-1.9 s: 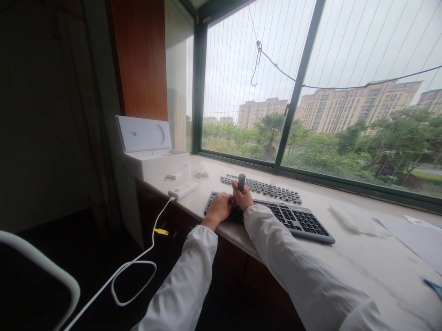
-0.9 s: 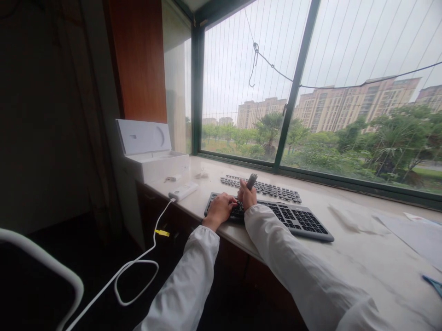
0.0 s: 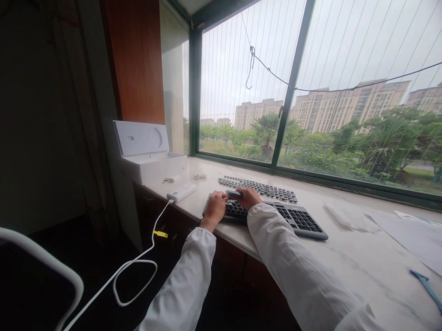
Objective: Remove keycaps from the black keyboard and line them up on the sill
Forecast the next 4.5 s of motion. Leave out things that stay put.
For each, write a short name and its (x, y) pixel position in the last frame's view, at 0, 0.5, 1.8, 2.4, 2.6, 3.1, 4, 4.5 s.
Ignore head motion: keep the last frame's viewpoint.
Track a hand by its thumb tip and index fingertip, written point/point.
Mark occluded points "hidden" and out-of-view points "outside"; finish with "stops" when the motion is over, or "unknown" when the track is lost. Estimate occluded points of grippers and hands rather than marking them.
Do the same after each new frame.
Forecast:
dark gray keycap puller: (235, 195) (235, 195) (269, 206) (273, 224) (271, 226) (269, 229) stops
small black keycap: (227, 198) (225, 197) (228, 198) (231, 178) (236, 175) (232, 175) (242, 180) (242, 181)
left hand: (226, 198)/(226, 198) (228, 197)/(228, 195) (228, 198)/(229, 195) (232, 182)/(232, 181) (236, 177)/(236, 176) (233, 176)/(233, 176) (242, 181)/(243, 180) (243, 182)/(242, 181)
right hand: (233, 197)/(235, 197) (230, 196)/(233, 199) (274, 208)/(273, 208) (272, 220)/(274, 224) (269, 220)/(272, 226) (269, 221)/(274, 230) stops

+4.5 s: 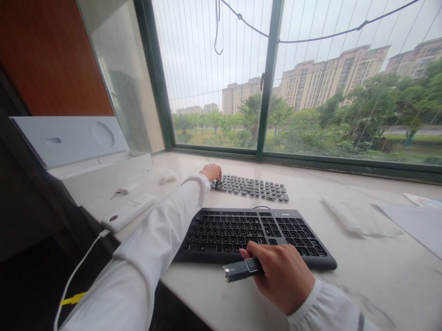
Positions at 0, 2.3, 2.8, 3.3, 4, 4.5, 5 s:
dark gray keycap puller: (245, 268) (243, 204) (222, 188) (211, 192) (204, 191) (190, 198) (191, 199)
left hand: (220, 181)/(220, 180) (194, 229)/(195, 225) (184, 225)/(192, 224) (181, 229)/(192, 223) (185, 225)/(190, 221) stops
right hand: (246, 252)/(256, 266) (222, 202)/(228, 220) (207, 182)/(210, 197) (198, 185)/(204, 202) (191, 187)/(200, 203) (174, 199)/(187, 212) (175, 199)/(188, 213)

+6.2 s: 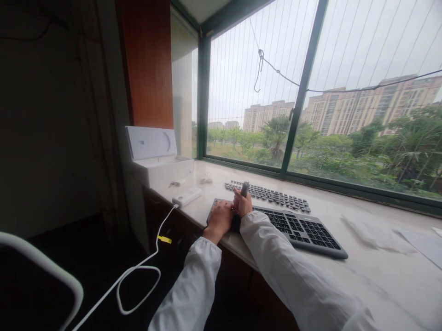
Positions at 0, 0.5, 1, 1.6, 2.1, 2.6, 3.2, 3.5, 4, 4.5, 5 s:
dark gray keycap puller: (244, 191) (252, 191) (247, 187) (237, 194) (236, 196) (249, 200) (300, 231) (287, 244) (288, 247) stops
small black keycap: hidden (235, 207) (230, 202) (230, 201) (231, 204) (230, 202) (232, 201) (240, 184) (243, 181) (245, 184) (245, 184)
left hand: (235, 211)/(233, 209) (237, 209)/(236, 209) (231, 203)/(233, 199) (230, 203)/(230, 201) (231, 205)/(231, 202) (231, 204)/(231, 202) (235, 201)/(234, 199) (244, 185)/(242, 183) (245, 182)/(244, 181) (246, 186)/(246, 184) (245, 187)/(246, 186)
right hand: (234, 188)/(241, 198) (241, 185)/(246, 198) (241, 186)/(242, 199) (235, 195)/(233, 201) (235, 199)/(234, 202) (253, 204)/(252, 204) (302, 235)/(297, 229) (286, 237)/(289, 245) (286, 238)/(289, 248) (285, 240)/(292, 252) (284, 238)/(293, 250)

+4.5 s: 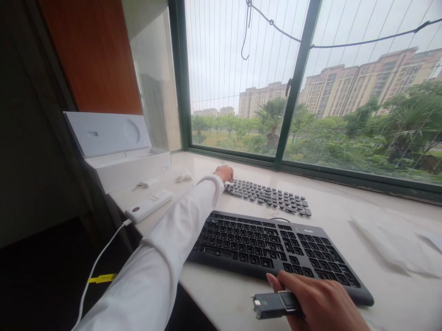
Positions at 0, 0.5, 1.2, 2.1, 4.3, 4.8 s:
dark gray keycap puller: (278, 304) (277, 304) (279, 297) (260, 211) hidden hidden
left hand: (231, 183)/(231, 180) (231, 184)/(232, 183) (228, 178)/(229, 177) (180, 212)/(186, 212) (199, 224)/(200, 223) (199, 224)/(200, 222)
right hand: (274, 284)/(286, 303) (273, 281)/(286, 302) (277, 280)/(283, 294) (239, 211)/(243, 228) unknown

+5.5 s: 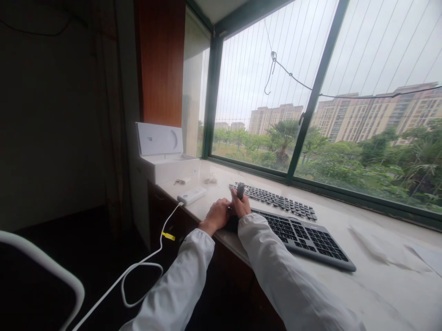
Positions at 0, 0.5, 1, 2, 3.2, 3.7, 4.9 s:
dark gray keycap puller: (240, 191) (243, 192) (241, 192) (239, 193) (272, 215) (337, 248) hidden
small black keycap: hidden (232, 208) (232, 206) (231, 201) (232, 202) (241, 188) (247, 185)
left hand: (231, 211)/(233, 210) (233, 211)/(234, 211) (232, 207)/(234, 207) (231, 204)/(233, 201) (232, 204)/(234, 202) (242, 190)/(240, 189) (248, 188)/(248, 187)

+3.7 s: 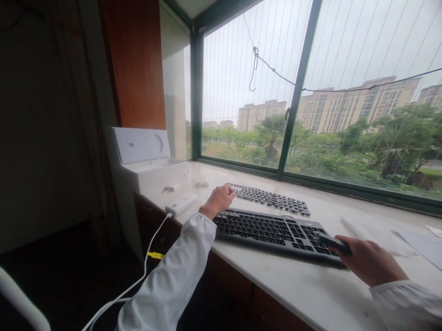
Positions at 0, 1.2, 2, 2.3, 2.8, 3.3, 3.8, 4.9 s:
dark gray keycap puller: (334, 244) hidden hidden (325, 262) stops
small black keycap: (233, 191) (240, 185) (240, 185) (241, 185) hidden hidden hidden hidden
left hand: (235, 193)/(232, 192) (240, 188)/(241, 187) (241, 189)/(241, 187) (242, 186)/(243, 186) (242, 187)/(244, 188) (244, 185)/(247, 188) (245, 186)/(245, 187) (247, 187)/(247, 187)

